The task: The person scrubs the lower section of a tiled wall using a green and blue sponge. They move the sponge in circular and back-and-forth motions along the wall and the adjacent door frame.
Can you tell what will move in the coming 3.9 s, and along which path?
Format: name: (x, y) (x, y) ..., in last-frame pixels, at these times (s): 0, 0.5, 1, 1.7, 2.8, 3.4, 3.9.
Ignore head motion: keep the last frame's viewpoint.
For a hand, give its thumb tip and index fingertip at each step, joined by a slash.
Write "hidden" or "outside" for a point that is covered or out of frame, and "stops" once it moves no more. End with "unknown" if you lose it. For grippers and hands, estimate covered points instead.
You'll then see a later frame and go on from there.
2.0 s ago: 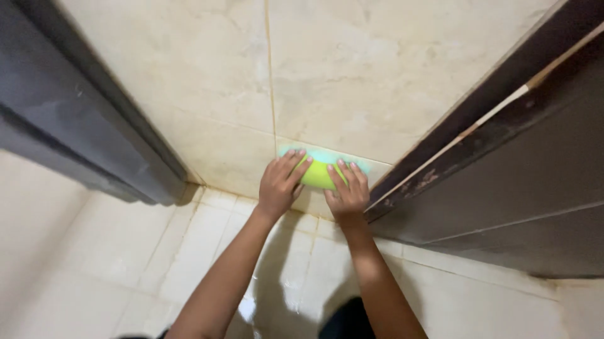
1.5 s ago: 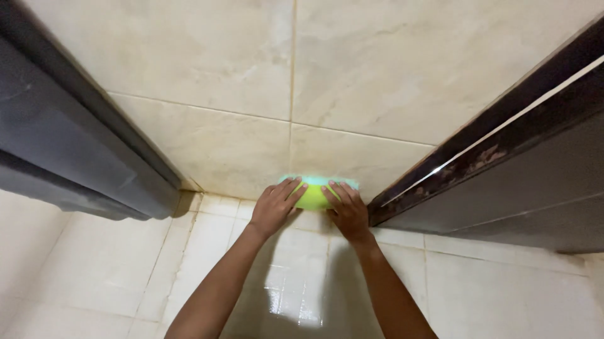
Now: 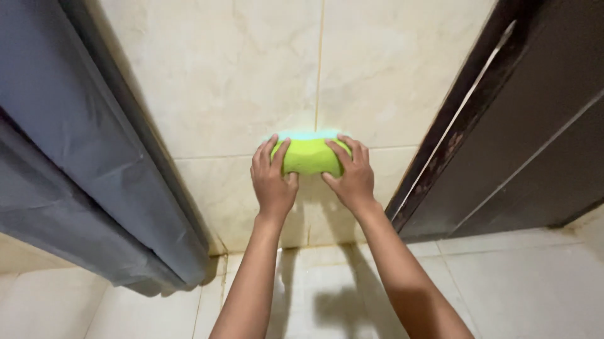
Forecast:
green and blue sponge: (308, 153) (317, 125) (334, 129) (336, 111) (344, 116) (352, 120) (358, 124)
left hand: (292, 171)/(287, 138) (299, 148)/(296, 112) (312, 151)/(317, 114) (314, 135)/(314, 96) (323, 145)/(326, 112) (332, 146)/(336, 113) (339, 145)/(344, 115)
right hand: (325, 176)/(328, 141) (329, 148)/(332, 112) (347, 154)/(356, 115) (345, 134)/(357, 94) (359, 138)/(365, 103) (366, 141)/(371, 107) (371, 145)/(376, 112)

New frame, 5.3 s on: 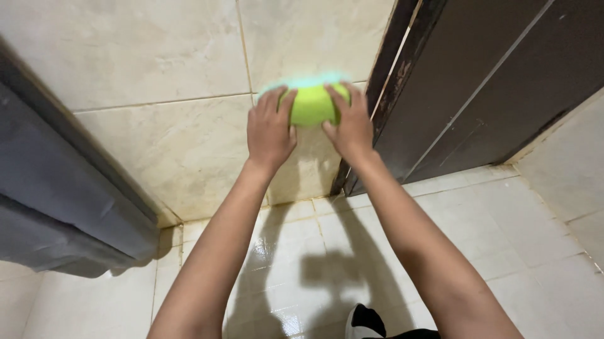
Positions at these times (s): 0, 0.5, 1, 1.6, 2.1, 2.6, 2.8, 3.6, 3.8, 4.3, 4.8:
green and blue sponge: (309, 101) (290, 105) (267, 105) (272, 119) (289, 119) (302, 122) (312, 99) (362, 102) (366, 111) (336, 155) (281, 170)
left hand: (289, 126)/(293, 90) (271, 129)/(269, 89) (250, 133)/(244, 94) (257, 145)/(251, 110) (273, 140)/(274, 106) (282, 142)/(286, 109) (292, 128)/(295, 92) (341, 113)/(358, 89) (346, 119)/(364, 97) (315, 171)/(334, 149) (267, 183)/(280, 161)
right hand: (325, 126)/(326, 86) (308, 129)/(304, 89) (290, 130)/(283, 91) (294, 141)/(283, 106) (307, 143)/(303, 106) (316, 144)/(315, 108) (327, 119)/(331, 79) (369, 129)/(380, 93) (367, 135)/(384, 100) (343, 179)/(351, 147) (295, 189)/(299, 160)

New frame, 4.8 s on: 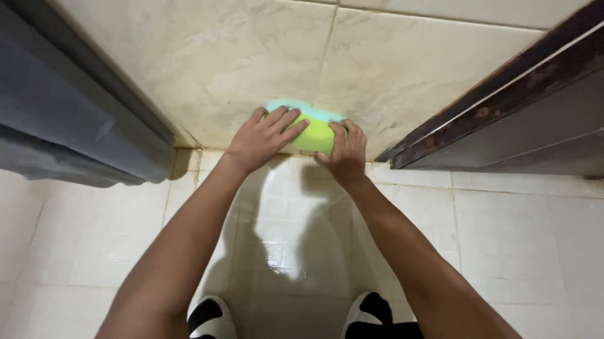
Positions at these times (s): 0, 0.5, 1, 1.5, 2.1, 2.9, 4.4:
green and blue sponge: (308, 129) (255, 128) (191, 101) (120, 52) (121, 49) (167, 87) (142, 47)
left hand: (286, 140)/(306, 120) (227, 135)/(238, 115) (172, 120)/(155, 86) (112, 88)/(61, 33) (124, 109)/(57, 60) (128, 128)/(95, 81) (130, 95)/(73, 53)
right hand: (319, 153)/(332, 124) (273, 153)/(272, 120) (222, 132)/(212, 96) (169, 87)/(133, 32) (175, 90)/(141, 36) (203, 109)/(169, 79) (189, 80)/(161, 31)

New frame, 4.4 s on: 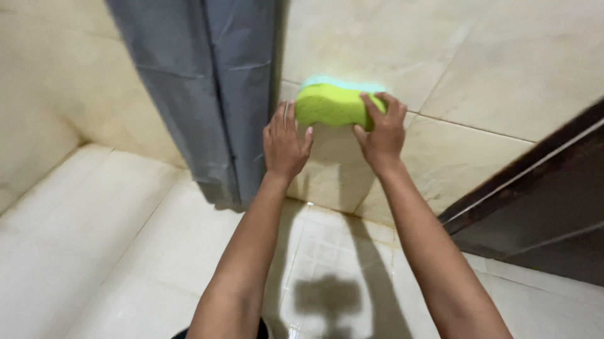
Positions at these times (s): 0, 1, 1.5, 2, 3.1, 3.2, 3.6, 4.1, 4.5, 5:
green and blue sponge: (340, 102) (321, 103) (306, 114) (310, 115) (319, 144) (324, 159) (309, 110) (311, 127) (318, 151) (367, 126)
left hand: (309, 132)/(293, 100) (302, 116)/(289, 90) (290, 122)/(280, 97) (293, 127)/(285, 101) (296, 148)/(293, 125) (293, 149)/(290, 127) (295, 118)/(289, 99) (292, 127)/(287, 108) (296, 135)/(292, 115) (340, 131)/(339, 106)
right hand: (357, 127)/(363, 94) (338, 127)/(337, 93) (326, 136)/(326, 104) (330, 141)/(326, 110) (339, 154)/(330, 135) (343, 162)/(331, 150) (324, 132)/(320, 101) (326, 143)/(320, 116) (335, 153)/(323, 140) (385, 140)/(381, 113)

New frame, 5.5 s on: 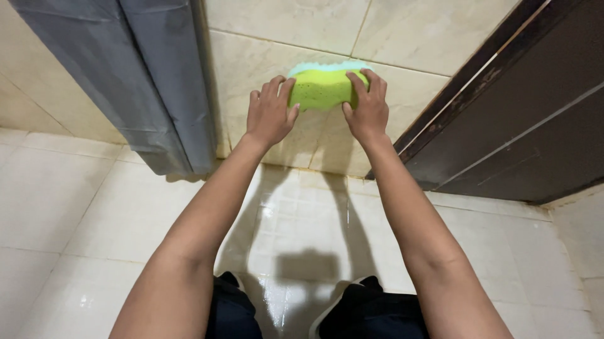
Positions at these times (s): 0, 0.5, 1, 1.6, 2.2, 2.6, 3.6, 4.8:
green and blue sponge: (327, 87) (341, 62) (324, 95) (315, 98) (320, 96) (326, 106) (391, 92) (406, 92)
left hand: (297, 108)/(292, 80) (317, 81)/(305, 46) (303, 112)/(303, 82) (298, 110)/(292, 88) (302, 109)/(297, 83) (308, 119)/(304, 93) (368, 108)/(362, 83) (384, 107)/(384, 80)
right hand: (344, 106)/(348, 73) (355, 86)/(364, 50) (335, 122)/(344, 90) (327, 122)/(332, 93) (328, 121)/(340, 88) (336, 130)/(346, 98) (398, 107)/(418, 84) (418, 103)/(438, 82)

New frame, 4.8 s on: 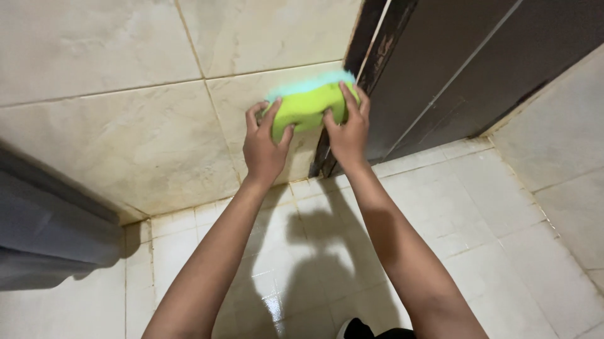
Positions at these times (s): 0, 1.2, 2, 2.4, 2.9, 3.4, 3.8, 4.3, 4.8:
green and blue sponge: (310, 104) (253, 124) (256, 125) (234, 106) (232, 98) (235, 85) (235, 101) (244, 106) (272, 112)
left hand: (292, 128)/(279, 98) (236, 143)/(223, 115) (236, 144)/(221, 117) (211, 132)/(175, 109) (202, 122)/(172, 96) (213, 112)/(179, 87) (214, 124)/(182, 103) (218, 128)/(194, 105) (248, 128)/(231, 103)
right hand: (328, 110)/(341, 81) (274, 133)/(282, 106) (272, 129)/(283, 102) (261, 111)/(287, 82) (260, 107)/(279, 79) (265, 93)/(288, 59) (264, 106)/(281, 72) (273, 109)/(287, 81) (298, 120)/(311, 96)

